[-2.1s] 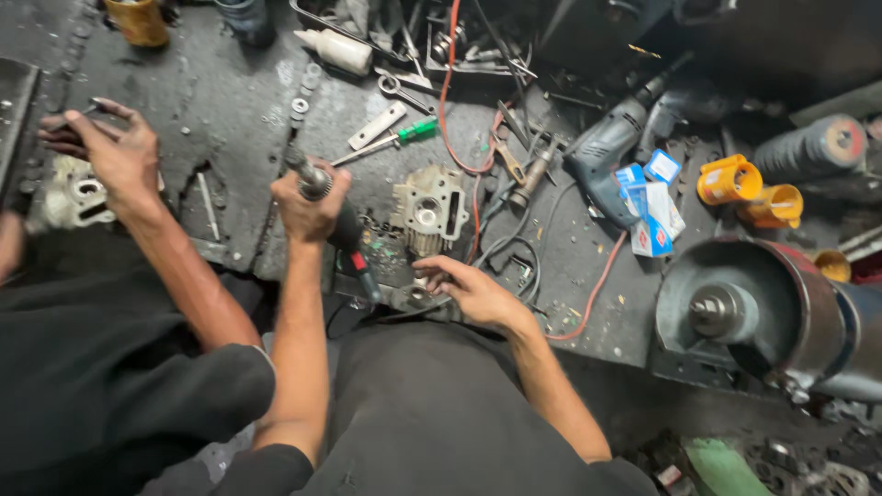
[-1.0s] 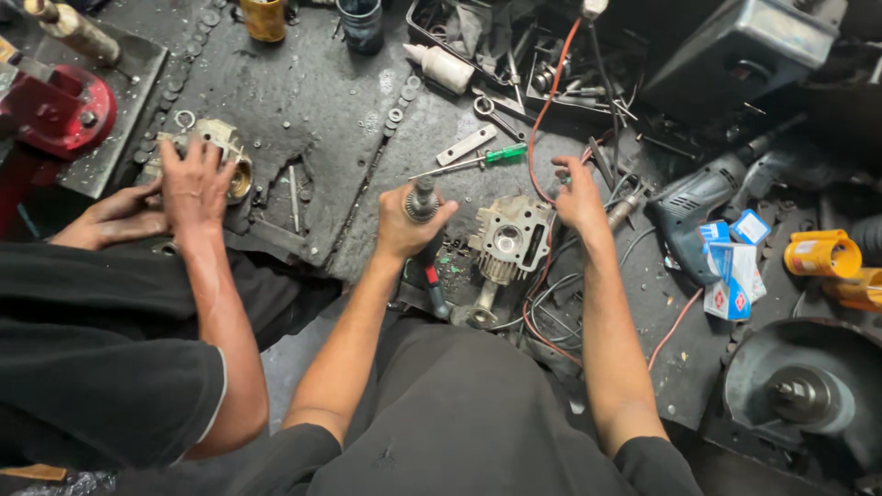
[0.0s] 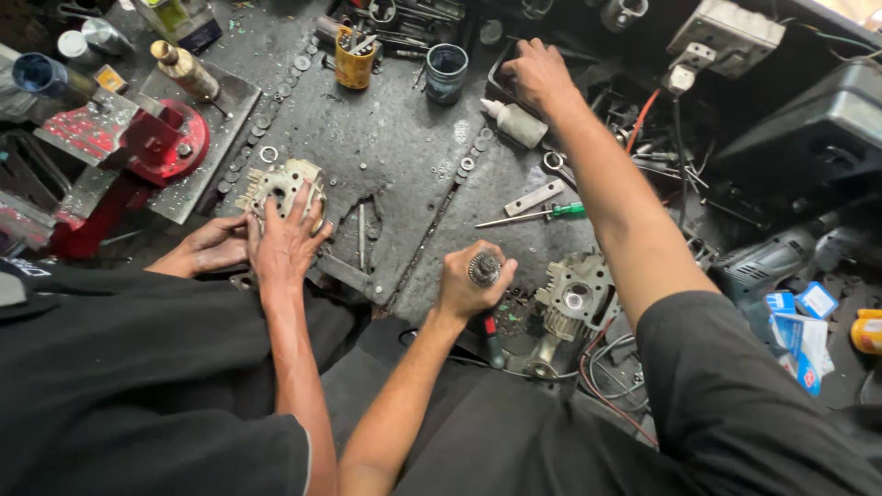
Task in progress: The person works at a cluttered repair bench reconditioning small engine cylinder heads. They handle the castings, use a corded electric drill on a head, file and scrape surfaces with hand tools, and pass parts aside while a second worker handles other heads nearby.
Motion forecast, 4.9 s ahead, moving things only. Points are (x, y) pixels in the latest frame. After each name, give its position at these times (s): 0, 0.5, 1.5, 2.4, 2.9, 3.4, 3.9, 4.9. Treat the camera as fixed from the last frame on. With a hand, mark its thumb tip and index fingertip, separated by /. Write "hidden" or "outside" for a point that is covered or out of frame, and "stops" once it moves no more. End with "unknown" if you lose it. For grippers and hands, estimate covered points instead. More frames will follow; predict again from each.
dark corded drill with red trigger: (487, 306) (470, 289) (511, 291) (494, 305) (519, 303) (524, 300) stops
grey rag: (556, 92) (537, 77) (570, 242) (527, 164) stops
steel chuck key: hidden hidden hidden hidden (638, 156) (561, 274) (561, 258) (553, 260)
round-headed steel cutter bit: (485, 265) (446, 271) (462, 272) (460, 273) (512, 271) (520, 269) (530, 263) (524, 268)
left hand: (511, 262)/(499, 261) (486, 253)/(471, 252) (517, 265)/(504, 260) (508, 273)/(496, 270) (516, 298)/(529, 262) (527, 297)/(521, 263) (525, 295)/(545, 248) (548, 279)/(550, 239)
right hand: (508, 77)/(491, 66) (522, 88)/(528, 55) (597, 214)/(597, 199) (565, 104)/(559, 93) (629, 154)/(626, 145) (554, 283)/(549, 261) (557, 272)/(553, 249) (557, 222)/(556, 222)

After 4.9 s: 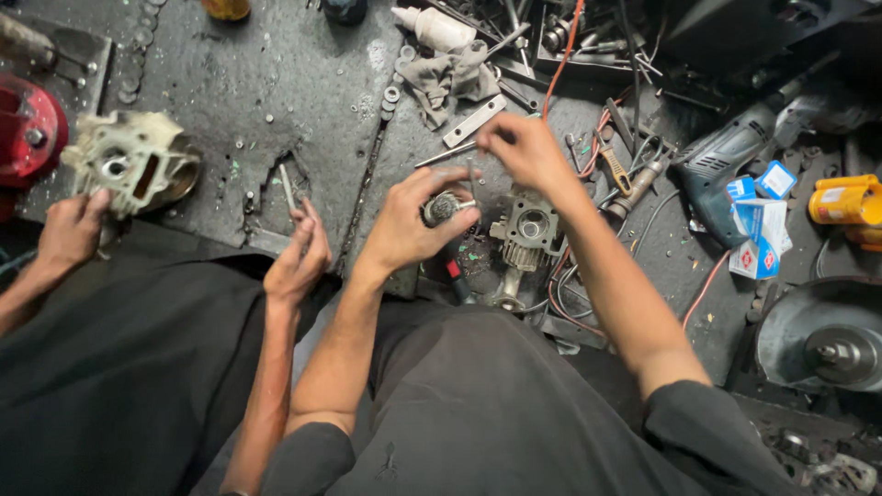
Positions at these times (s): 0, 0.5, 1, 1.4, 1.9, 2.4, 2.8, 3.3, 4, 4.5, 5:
dark corded drill with red trigger: (446, 241) (454, 233) (462, 231) (472, 236) (459, 247) (444, 253) (440, 245) (447, 244) (446, 244) (448, 241) (450, 230)
flat metal bar with holes: (474, 121) (460, 131) (603, 116) (518, 237) (487, 227) (471, 152) (413, 120) stops
steel chuck key: (471, 193) (480, 186) (488, 180) (506, 177) (477, 200) (450, 212) (453, 204) (464, 216) (496, 194) (491, 188) hidden
round-headed steel cutter bit: (441, 208) (443, 206) (455, 201) (479, 193) (444, 212) (414, 228) (418, 225) (440, 212) (462, 204) (457, 206) (467, 196)
left hand: (470, 215)/(464, 168) (482, 204)/(491, 163) (487, 200)/(494, 183) (503, 195)/(510, 185) (480, 208)/(484, 190) (461, 218)/(460, 197) (460, 224)/(421, 172) (448, 238)/(423, 169) (432, 226)/(447, 191) (469, 232)/(445, 196) (483, 235)/(432, 184)
right hand: (482, 145)/(482, 144) (481, 133)/(469, 121) (599, 128)/(573, 134) (523, 256)/(528, 252) (496, 243)/(496, 230) (470, 171)/(474, 135) (479, 149)/(468, 178) (462, 215)/(447, 184) (503, 195)/(502, 185) (499, 189)/(495, 180) (466, 228)/(455, 189)

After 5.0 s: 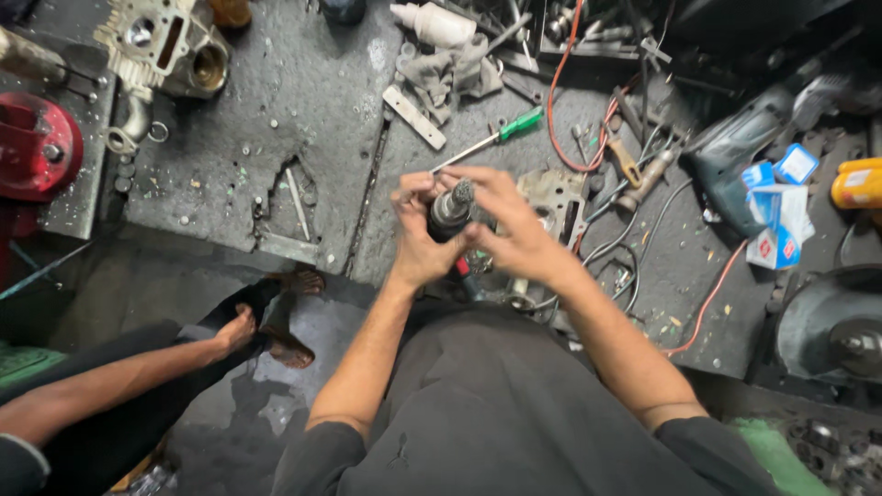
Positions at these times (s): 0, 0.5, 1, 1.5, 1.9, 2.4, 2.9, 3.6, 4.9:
dark corded drill with red trigger: (448, 227) (443, 240) (445, 236) (455, 242) (452, 246) (474, 255) (487, 258) (505, 265) (463, 248)
round-headed steel cutter bit: (463, 193) (506, 28) hidden hidden hidden hidden hidden hidden hidden
slim dark grinding bit: hidden hidden hidden hidden hidden (601, 117) (492, 220) (501, 244) (432, 238)
left hand: (481, 231)/(429, 182) (461, 228)/(439, 192) (434, 228)/(433, 186) (423, 229)/(441, 208) (421, 222)/(434, 221) (468, 228)/(470, 209) (494, 239)/(473, 196) (507, 254)/(513, 248) (459, 250)/(450, 219)
right hand: (463, 225)/(450, 187) (500, 62)/(484, 79) (525, 43)/(516, 38) (641, 142)/(636, 134) (606, 166)/(605, 156) (595, 133)/(593, 136) (496, 230)/(497, 214) (507, 287)/(506, 256) (480, 264)/(482, 235)

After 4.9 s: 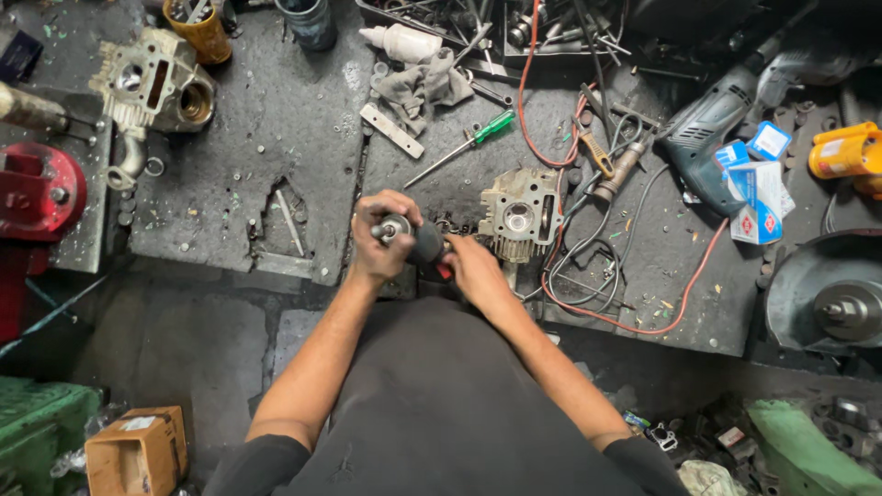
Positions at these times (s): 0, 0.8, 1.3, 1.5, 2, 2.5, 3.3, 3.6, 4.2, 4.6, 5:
dark corded drill with red trigger: (426, 244) (418, 247) (423, 247) (416, 243) (409, 230) (410, 242) (399, 244) (407, 237) (394, 241) (413, 239) (415, 236)
steel chuck key: hidden hidden (478, 210) (448, 240) (410, 241) (416, 237) (409, 190) (408, 204) (405, 229) (404, 246) (406, 259)
slim dark grinding bit: (382, 231) (362, 245) (382, 233) (374, 238) (383, 228) (397, 220) (380, 226) (380, 221) (374, 225) (380, 225) (383, 224)
left hand: (408, 240)/(400, 213) (404, 219)/(401, 235) (422, 220)/(410, 217) (418, 246)/(400, 211) (417, 256)/(400, 198) (424, 268)/(411, 203) (423, 219)/(412, 210) (437, 231)/(416, 206) (421, 233)/(411, 212) (412, 259)/(408, 218) (424, 270)/(410, 218)
right hand: (451, 262)/(450, 233) (460, 256)/(466, 244) (475, 217)/(482, 207) (448, 236)/(447, 223) (414, 250)/(415, 233) (414, 253)/(419, 238) (407, 171)/(405, 144) (404, 156)/(401, 136) (397, 201)/(391, 163) (408, 233)/(414, 210) (432, 262)/(426, 254)

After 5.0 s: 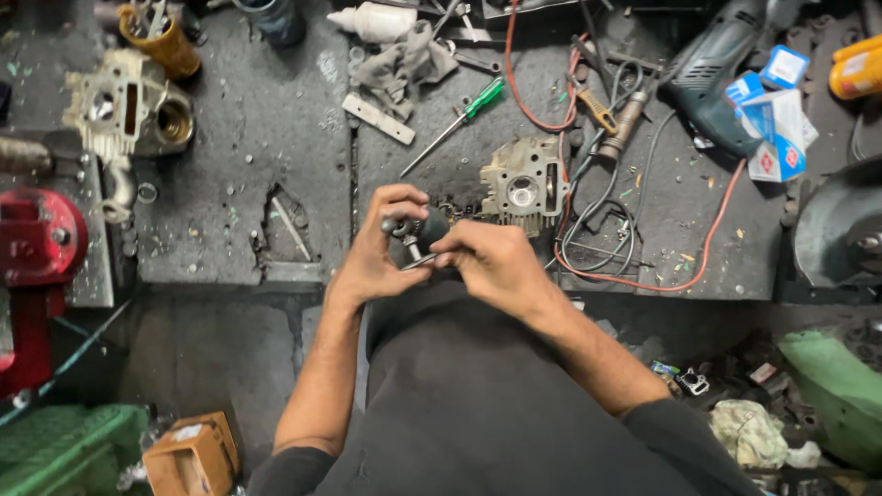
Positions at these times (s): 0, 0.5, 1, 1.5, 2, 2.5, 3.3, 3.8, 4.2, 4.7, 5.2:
dark corded drill with red trigger: (426, 231) (424, 228) (422, 229) (418, 232) (413, 240) (401, 254) (439, 258) (389, 268) (358, 247) (337, 242) (344, 241)
flat metal bar with holes: (378, 118) (378, 118) (378, 118) (378, 118) (378, 118) (365, 120) (539, 192) (551, 240) (597, 210) (439, 192) (449, 177)
steel chuck key: (420, 258) (418, 262) (421, 258) (421, 259) (419, 257) (399, 280) (445, 263) (381, 250) (354, 224) (331, 227) (333, 229)
slim dark grinding bit: (391, 225) (400, 221) (396, 222) (393, 226) (385, 234) (366, 252) (416, 222) (325, 219) (298, 190) (276, 197) (281, 195)
left hand: (441, 264)/(418, 215) (448, 274)/(405, 198) (438, 267)/(405, 201) (436, 258)/(400, 204) (409, 247)/(394, 221) (382, 262)/(381, 243) (427, 244)/(422, 226) (355, 240)/(345, 226) (329, 213)/(318, 197) (304, 212)/(294, 194) (305, 205)/(297, 189)
right hand: (447, 256)/(440, 249) (451, 250)/(450, 253) (452, 250)/(449, 247) (447, 247)/(448, 244) (444, 229)/(442, 231) (371, 143)/(378, 112) (547, 200)/(523, 187) (552, 247)/(533, 243) (539, 240)/(547, 215) (413, 218)/(414, 206) (427, 196)/(428, 210)

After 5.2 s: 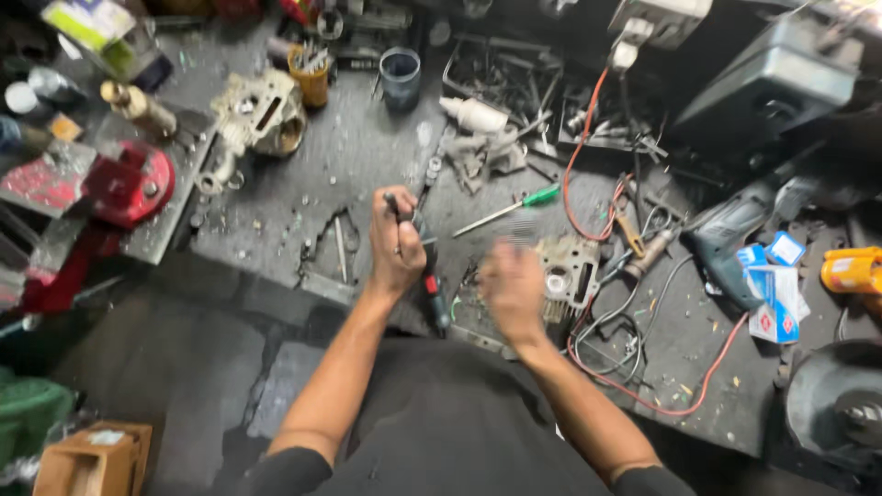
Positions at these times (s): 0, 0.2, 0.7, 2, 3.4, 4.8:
dark corded drill with red trigger: (423, 256) (431, 257) (434, 264) (392, 249) (441, 252) (441, 256)
flat metal bar with holes: (521, 234) (726, 291) (715, 254) hidden hidden hidden
steel chuck key: (419, 244) (427, 243) (421, 252) (358, 232) (444, 239) (455, 234)
slim dark grinding bit: (391, 204) (401, 201) (402, 202) (333, 218) (447, 191) (428, 196)
white plastic squeeze bottle: (475, 116) (475, 116) (475, 116) (460, 121) (452, 95) (452, 95)
left hand: (407, 218)/(403, 204) (416, 219)/(413, 202) (416, 224)/(416, 208) (363, 231)/(358, 223) (437, 215)/(450, 189) (439, 218)/(438, 196)
right hand: (500, 243)/(494, 256) (650, 283)/(620, 278) (665, 252)/(614, 261) (445, 125)/(465, 100) (452, 246)/(445, 241) (606, 217)/(592, 225)

